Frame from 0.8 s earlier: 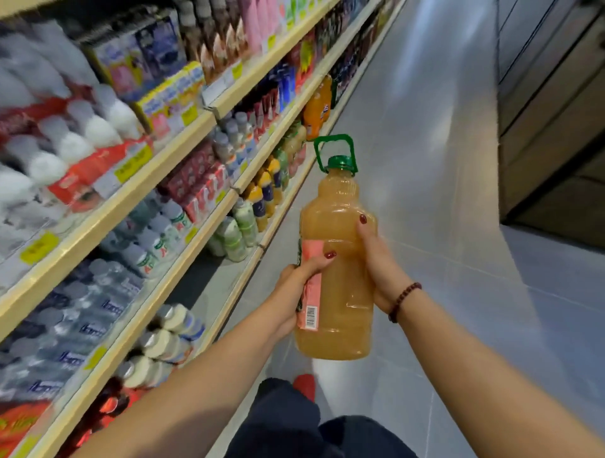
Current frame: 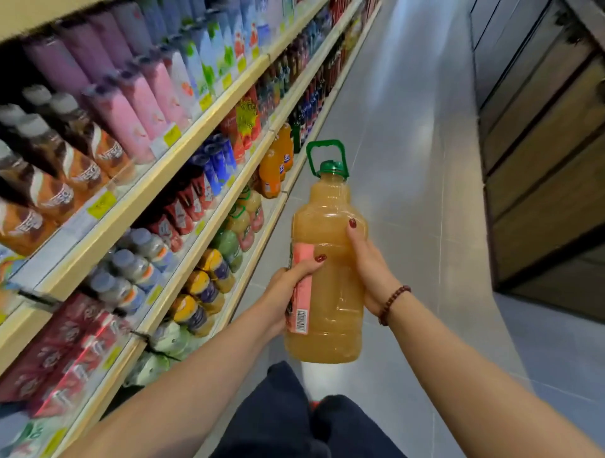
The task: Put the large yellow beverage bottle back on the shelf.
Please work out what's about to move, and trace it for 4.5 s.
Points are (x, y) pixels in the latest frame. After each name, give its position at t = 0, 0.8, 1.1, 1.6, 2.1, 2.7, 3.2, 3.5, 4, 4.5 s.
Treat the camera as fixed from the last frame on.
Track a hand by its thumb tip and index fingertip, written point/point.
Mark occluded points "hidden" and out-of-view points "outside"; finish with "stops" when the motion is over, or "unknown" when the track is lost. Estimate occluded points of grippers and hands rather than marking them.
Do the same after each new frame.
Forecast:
large yellow juice bottle with green cap and pink label: (327, 266) (342, 127) (341, 113) (317, 124) (302, 174) (280, 190) (273, 186) (270, 184) stops
left hand: (327, 264)/(330, 265) (343, 116)/(340, 132) (345, 107)/(346, 113) (325, 118)/(322, 127) (308, 174)/(300, 186) (290, 190)/(279, 195) (284, 187)/(269, 198) (288, 189)/(268, 194) (283, 189)/(265, 195) (283, 190)/(261, 198)
right hand: (345, 222)/(333, 227) (347, 99)/(342, 114) (337, 91)/(330, 108) (312, 100)/(303, 126) (296, 154)/(289, 170) (278, 175)/(273, 181) (278, 186)/(266, 175) (270, 185)/(261, 173) stops

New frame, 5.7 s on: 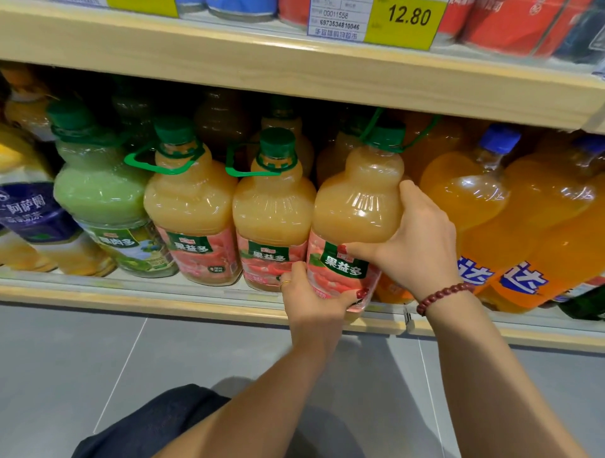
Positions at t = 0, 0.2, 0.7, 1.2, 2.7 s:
left hand: (357, 291)/(325, 270) (354, 287)/(326, 268) (353, 280)/(318, 256) (358, 276)/(322, 254) (344, 299)/(319, 265)
right hand: (338, 246)/(388, 208) (339, 246)/(386, 204) (345, 244)/(393, 180) (354, 242)/(402, 177) (355, 258)/(394, 210)

